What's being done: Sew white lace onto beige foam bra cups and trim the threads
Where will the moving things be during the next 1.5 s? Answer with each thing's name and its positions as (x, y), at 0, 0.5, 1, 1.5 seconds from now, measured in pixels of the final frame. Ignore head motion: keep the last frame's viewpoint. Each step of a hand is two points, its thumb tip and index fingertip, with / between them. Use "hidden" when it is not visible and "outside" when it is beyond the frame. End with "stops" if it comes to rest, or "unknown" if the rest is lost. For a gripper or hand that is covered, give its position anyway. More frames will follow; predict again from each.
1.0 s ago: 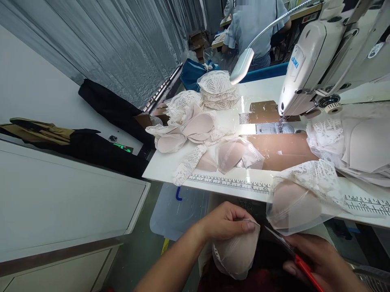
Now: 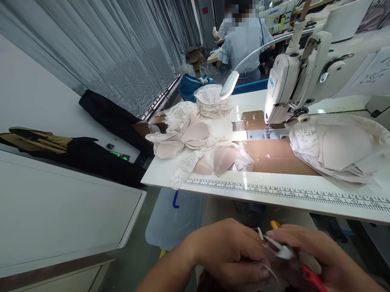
red-handled scissors: (297, 262) (280, 241) (285, 251) (293, 261)
beige bra cup with white lace: (277, 264) (260, 238) (250, 249) (249, 247)
left hand: (268, 274)/(271, 287) (264, 240)/(276, 247) (255, 235)/(263, 240) (253, 238)/(262, 240)
right hand: (281, 267)/(271, 253) (264, 237)/(257, 215) (281, 260)/(266, 235) (288, 280)/(272, 253)

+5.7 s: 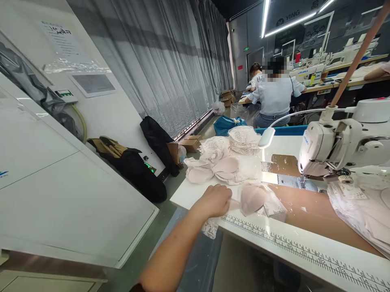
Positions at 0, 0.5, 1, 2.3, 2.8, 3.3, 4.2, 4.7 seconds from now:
beige bra cup with white lace: (219, 213) (231, 243) (243, 287) (227, 281) hidden hidden hidden hidden
beige bra cup with white lace: (259, 199) (259, 199) (259, 199) (259, 199) (257, 253) (268, 291) (264, 287) (260, 285)
left hand: (227, 203)/(229, 202) (239, 224)/(240, 215) (254, 261)/(250, 277) (241, 257)/(248, 265) outside outside outside outside

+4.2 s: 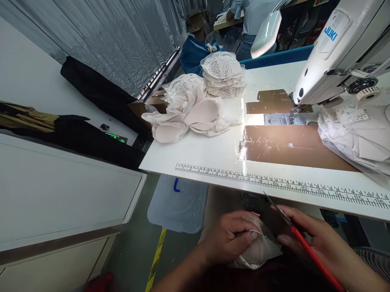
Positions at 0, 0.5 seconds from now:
red-handled scissors: (292, 229) (294, 251)
right hand: (279, 236)/(269, 211) (292, 268)/(286, 255)

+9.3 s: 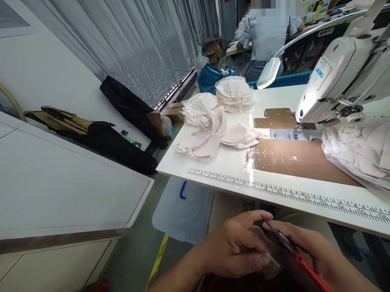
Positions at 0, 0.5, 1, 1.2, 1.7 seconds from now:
red-handled scissors: (296, 255) (302, 237) (295, 251) (292, 258) (293, 258)
beige bra cup with white lace: (267, 250) (269, 259) (258, 256) stops
left hand: (275, 269)/(280, 269) (275, 250)/(276, 257) (264, 241)/(271, 245) (266, 245)/(272, 248) (265, 245)/(270, 250)
right hand: (279, 261)/(261, 228) (286, 234)/(276, 214) unknown

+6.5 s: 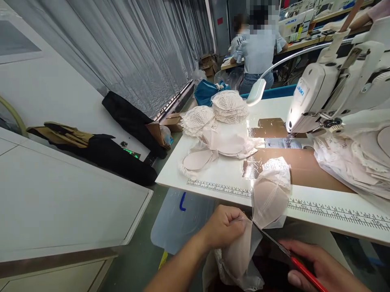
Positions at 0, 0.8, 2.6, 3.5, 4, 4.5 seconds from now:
red-handled scissors: (291, 257) (274, 250) (326, 277) (311, 274) (306, 273) (306, 272)
beige bra cup with white lace: (271, 195) (271, 195) (295, 259) (276, 257) (281, 258) (280, 258)
left hand: (246, 226)/(249, 231) (252, 235)/(245, 240) (298, 288)/outside (273, 249)/(283, 252) (277, 260)/(289, 260) (277, 260)/(287, 260)
right hand: (283, 275)/(261, 256) (270, 267)/(260, 251) (303, 283)/(282, 243) unknown

